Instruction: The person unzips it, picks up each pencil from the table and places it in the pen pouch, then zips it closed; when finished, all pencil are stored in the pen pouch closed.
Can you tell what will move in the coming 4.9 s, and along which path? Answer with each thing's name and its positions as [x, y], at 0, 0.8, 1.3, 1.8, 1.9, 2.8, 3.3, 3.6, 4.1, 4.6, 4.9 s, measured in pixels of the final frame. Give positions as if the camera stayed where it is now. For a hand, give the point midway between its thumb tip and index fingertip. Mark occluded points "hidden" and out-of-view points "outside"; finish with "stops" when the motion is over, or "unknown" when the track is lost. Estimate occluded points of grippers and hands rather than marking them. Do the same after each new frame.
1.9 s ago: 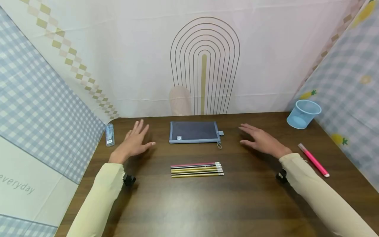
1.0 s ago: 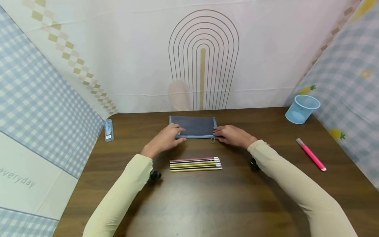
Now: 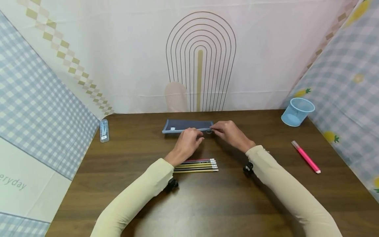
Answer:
blue mesh pen pouch: [188, 126] [185, 125] [185, 126] [188, 127] [189, 127] [199, 126] [198, 125] [196, 126] [196, 126] [198, 128] [197, 132]
left hand: [205, 137] [207, 132] [205, 132] [203, 133] [200, 133] [173, 132] [175, 134] [178, 135] [179, 133] [185, 128] [186, 129]
right hand: [213, 130] [210, 128] [209, 135] [215, 135] [216, 135] [228, 130] [226, 129] [224, 130] [223, 131] [221, 131] [217, 133]

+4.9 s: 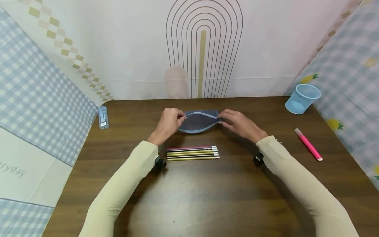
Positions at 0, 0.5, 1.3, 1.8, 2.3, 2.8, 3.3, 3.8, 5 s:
blue mesh pen pouch: [198, 121] [195, 117] stops
pink pencil: [191, 148] [191, 148] [191, 142] [202, 131] [198, 135] [190, 121] [191, 117] hidden hidden
right hand: [219, 121] [193, 147] [194, 142] [203, 134] [198, 132] [195, 117] [192, 115] [196, 121] [193, 147]

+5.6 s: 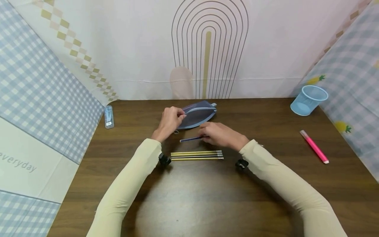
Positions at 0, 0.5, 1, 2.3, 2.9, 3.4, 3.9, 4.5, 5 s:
black and white pencil: [203, 138] [203, 132] [199, 130] hidden hidden hidden hidden hidden hidden
yellow pencil: [196, 153] [196, 153] [196, 153] [196, 153] [196, 153] [195, 153] [197, 149] [202, 140] [205, 136]
right hand: [201, 139] [202, 130] [199, 126] [193, 114] [195, 144] [197, 151] [202, 149] [202, 140] [204, 134]

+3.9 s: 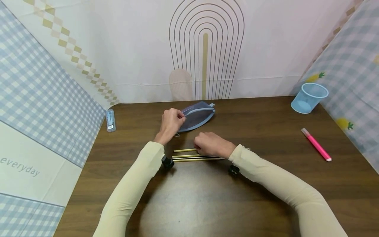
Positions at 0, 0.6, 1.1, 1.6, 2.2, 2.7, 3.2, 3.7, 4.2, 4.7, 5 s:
yellow pencil: [197, 149] [202, 140] [205, 136] [195, 124] hidden hidden hidden hidden hidden hidden hidden
yellow pencil: [197, 155] [197, 155] [197, 155] [197, 155] [197, 155] [197, 155] [197, 155] [197, 155] [197, 153] [198, 143] [198, 128]
right hand: [202, 150] [202, 141] [204, 135] [197, 120] [191, 115] [192, 117] [197, 147] [197, 154] [201, 153] [199, 144] [198, 131]

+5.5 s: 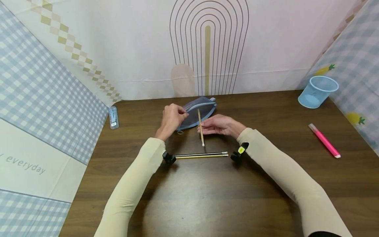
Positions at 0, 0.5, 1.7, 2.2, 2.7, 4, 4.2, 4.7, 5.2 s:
yellow pencil: [201, 128] [190, 118] hidden hidden hidden hidden hidden hidden hidden
black and white pencil: [201, 154] [201, 154] [201, 154] [202, 155] [200, 150] [208, 121] [207, 130] [199, 122] hidden
right hand: [201, 125] [195, 112] [198, 142] [203, 152] [205, 149] [209, 122] [207, 128] [202, 119] [195, 112]

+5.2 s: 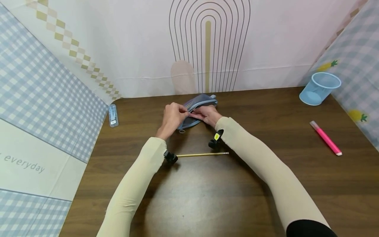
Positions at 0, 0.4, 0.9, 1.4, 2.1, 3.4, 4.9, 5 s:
yellow pencil: [203, 155] [203, 155] [203, 155] [202, 155] [204, 154] [197, 121] hidden hidden
left hand: [190, 112] [189, 112] [188, 112] [188, 113] [188, 113] [189, 112] [183, 120] [180, 123]
right hand: [195, 110] [194, 112] [192, 127] [203, 153] [207, 153] [199, 119] [199, 132] [199, 132]

